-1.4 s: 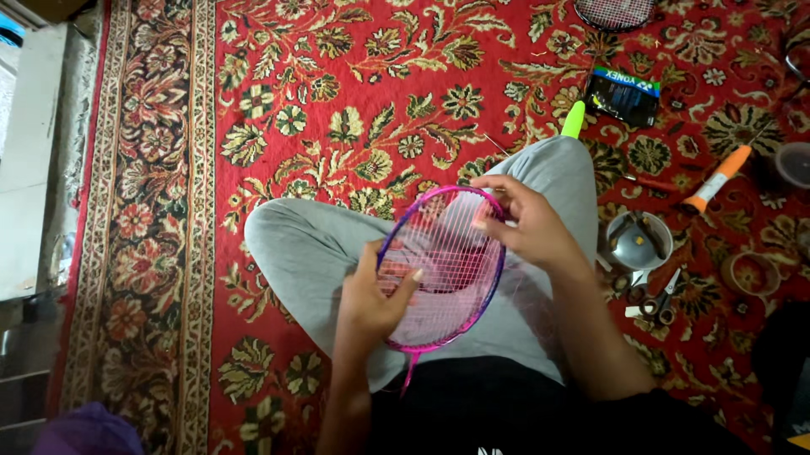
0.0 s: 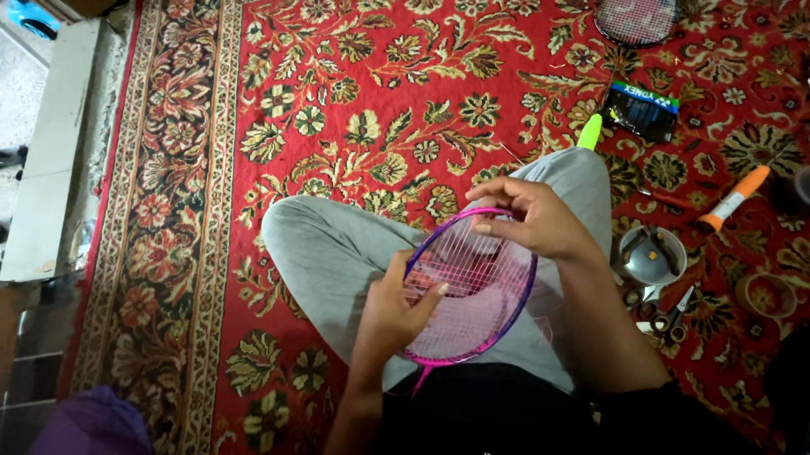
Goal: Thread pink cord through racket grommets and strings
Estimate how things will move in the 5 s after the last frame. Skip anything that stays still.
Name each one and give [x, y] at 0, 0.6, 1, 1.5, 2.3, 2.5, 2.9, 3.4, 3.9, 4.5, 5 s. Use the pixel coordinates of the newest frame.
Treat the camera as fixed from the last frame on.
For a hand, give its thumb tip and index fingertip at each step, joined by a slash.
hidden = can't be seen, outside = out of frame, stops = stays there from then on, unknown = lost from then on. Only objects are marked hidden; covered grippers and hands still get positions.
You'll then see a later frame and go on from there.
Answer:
thin pink cord: [542, 329] [544, 329] [540, 327] [449, 310] [441, 277] [440, 282] [439, 285] [434, 285] [437, 289] [447, 308] [432, 272]
left hand: [450, 287]/[433, 258] [452, 286]/[436, 256] [447, 256]/[438, 235] [418, 260]/[424, 245] [424, 279]/[437, 257] [428, 284]/[443, 260] [425, 285]/[445, 259] [425, 291]/[441, 261] [420, 290]/[436, 260] [416, 283]/[432, 256] [422, 287]/[437, 257]
right hand: [475, 227]/[468, 188] [460, 233]/[453, 205] [450, 238]/[428, 207] [460, 306]/[451, 313] [447, 269]/[454, 270] [446, 269]/[455, 273] [446, 268]/[452, 271] [430, 271]/[436, 261] [440, 276]/[442, 270] [451, 312]/[450, 306] [434, 267]/[463, 242]

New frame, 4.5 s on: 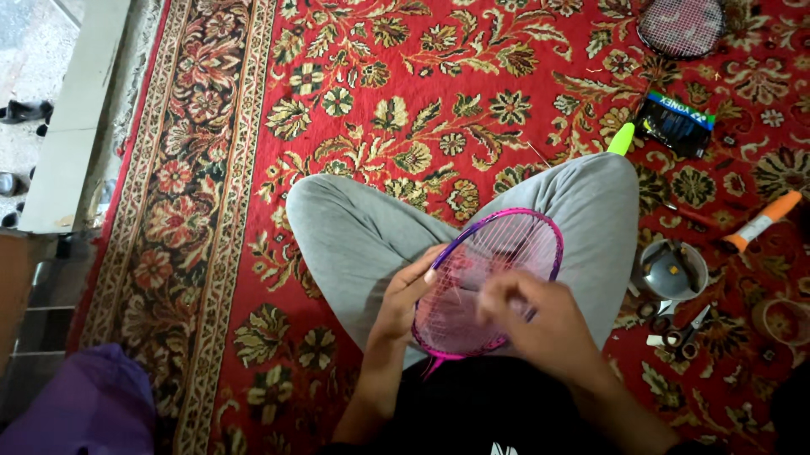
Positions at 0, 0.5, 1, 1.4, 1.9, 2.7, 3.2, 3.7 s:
pink and purple badminton racket: [486, 284] [487, 283] [488, 284] [488, 284] [488, 283] [480, 296] [378, 251] [441, 266]
thin pink cord: [473, 298] [459, 262] [459, 262] [462, 265] [460, 264] [394, 327] [364, 356] [447, 385]
left hand: [441, 271]/[458, 247] [447, 276]/[463, 248] [448, 279]/[464, 251] [448, 278]/[460, 251] [451, 278]/[460, 249] [421, 246]/[462, 226] [343, 179]/[342, 186] [413, 182]/[409, 188]
right hand: [478, 303]/[476, 297] [461, 257]/[493, 235] [464, 256]/[489, 234] [464, 261]/[489, 233] [466, 261]/[487, 229] [465, 286]/[464, 275] [730, 220]/[732, 216] [555, 263]/[558, 262]

